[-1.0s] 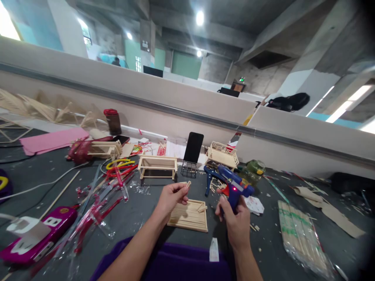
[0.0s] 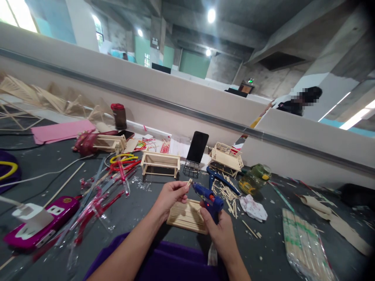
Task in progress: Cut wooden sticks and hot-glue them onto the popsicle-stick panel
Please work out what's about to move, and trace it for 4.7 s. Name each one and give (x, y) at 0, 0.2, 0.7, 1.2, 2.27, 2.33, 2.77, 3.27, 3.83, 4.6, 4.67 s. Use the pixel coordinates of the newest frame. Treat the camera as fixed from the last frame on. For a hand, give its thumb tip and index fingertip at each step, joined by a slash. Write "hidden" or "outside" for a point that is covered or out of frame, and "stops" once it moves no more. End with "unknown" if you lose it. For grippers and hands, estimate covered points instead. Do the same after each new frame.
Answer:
blue hot glue gun: (210, 199) (209, 200) (209, 200) (211, 199) (214, 200) (218, 199) (265, 215) (261, 218) (256, 221) stops
small bundle of short wooden sticks: (189, 183) (189, 183) (189, 182) (190, 182) (190, 182) (191, 183) (193, 184) (193, 185) (198, 193) (189, 183) (189, 183)
left hand: (192, 187)/(191, 187) (192, 187)/(191, 187) (193, 187)/(190, 187) (193, 187)/(191, 187) (193, 188)/(191, 187) (193, 188)/(192, 188) (196, 189)/(194, 188) (196, 190)/(194, 190) (200, 199)/(198, 200) (192, 188)/(191, 187) (192, 188)/(190, 187)
right hand: (202, 209)/(200, 205) (202, 210)/(200, 206) (201, 210)/(199, 208) (203, 209)/(202, 207) (205, 209)/(204, 207) (208, 207)/(206, 204) (264, 210)/(263, 211) unknown

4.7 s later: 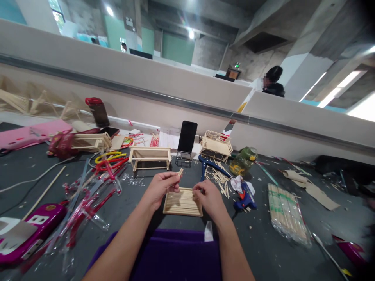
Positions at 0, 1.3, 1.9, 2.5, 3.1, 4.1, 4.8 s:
small bundle of short wooden sticks: (180, 173) (178, 172) (184, 178) (188, 180) (186, 179) (192, 185) (192, 184)
single short wooden stick: (196, 194) hidden (191, 183) (197, 181) (199, 179) hidden hidden
left hand: (183, 177)/(182, 177) (181, 176)/(181, 175) (188, 182)/(186, 183) (190, 184)/(189, 185) (189, 183)/(187, 184) (193, 190)/(193, 188) (193, 190)/(195, 187)
right hand: (197, 191)/(195, 192) (187, 199)/(185, 202) (197, 181)/(196, 181) (203, 178)/(203, 182) (202, 180)/(201, 179) (201, 180)/(198, 181) (200, 181)/(197, 179)

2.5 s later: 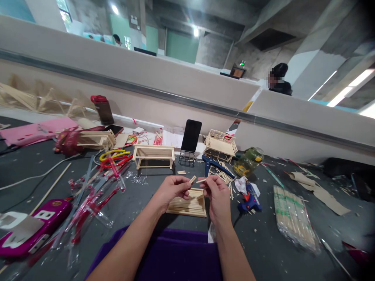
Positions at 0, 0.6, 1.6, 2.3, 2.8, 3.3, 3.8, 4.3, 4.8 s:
small bundle of short wooden sticks: (192, 180) (190, 179) (196, 185) (197, 184) (198, 183) stops
left hand: (194, 184)/(193, 185) (193, 183)/(191, 184) (198, 190)/(197, 188) (197, 190)/(199, 187) (198, 190)/(200, 187) (199, 190)/(200, 187) (198, 191)/(200, 188) (198, 189)/(200, 187) (198, 188)/(200, 185)

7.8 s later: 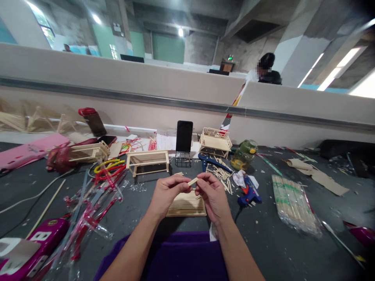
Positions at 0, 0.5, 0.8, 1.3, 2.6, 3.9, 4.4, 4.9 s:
right hand: (199, 180)/(199, 177) (197, 183)/(197, 179) (198, 180)/(198, 176) (198, 180)/(196, 178) (200, 183)/(197, 182) (197, 181)/(196, 180) (200, 179)/(197, 180) (195, 182)/(192, 184)

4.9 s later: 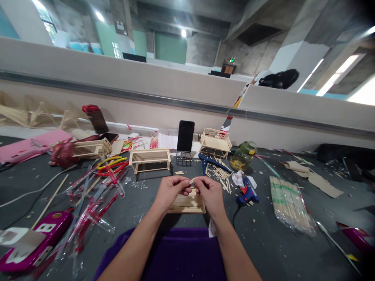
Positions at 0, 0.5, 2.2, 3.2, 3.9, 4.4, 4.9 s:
blue hot glue gun: (247, 193) (247, 193) hidden (251, 189) (251, 178) (218, 185) (217, 186)
small bundle of short wooden sticks: (191, 182) (191, 181) (187, 173) (204, 180) (196, 171) (192, 174) (192, 175)
left hand: (193, 181)/(192, 182) (192, 180)/(191, 182) (186, 175)/(186, 177) (204, 182)/(205, 185) (196, 174)/(194, 174) (191, 175)/(191, 178) (191, 176)/(191, 178)

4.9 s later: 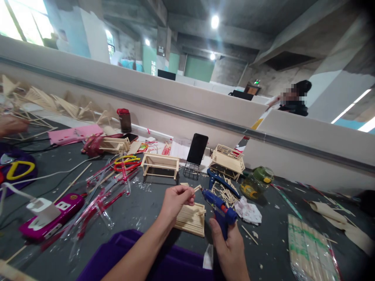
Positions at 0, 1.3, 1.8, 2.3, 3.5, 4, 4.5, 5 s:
blue hot glue gun: (221, 208) (219, 210) (219, 211) (219, 211) (258, 223) stops
small bundle of short wooden sticks: (197, 189) (197, 186) (198, 187) (197, 186) (199, 192) (203, 198) stops
left hand: (196, 190)/(195, 193) (197, 189)/(195, 191) (197, 190)/(195, 191) (195, 188)/(194, 189) (198, 194)/(195, 193) (201, 196)/(199, 198) stops
right hand: (213, 222)/(214, 212) (211, 223)/(213, 210) (212, 224)/(214, 210) (212, 224)/(213, 212) (220, 203)/(217, 192) (209, 199)/(208, 195) stops

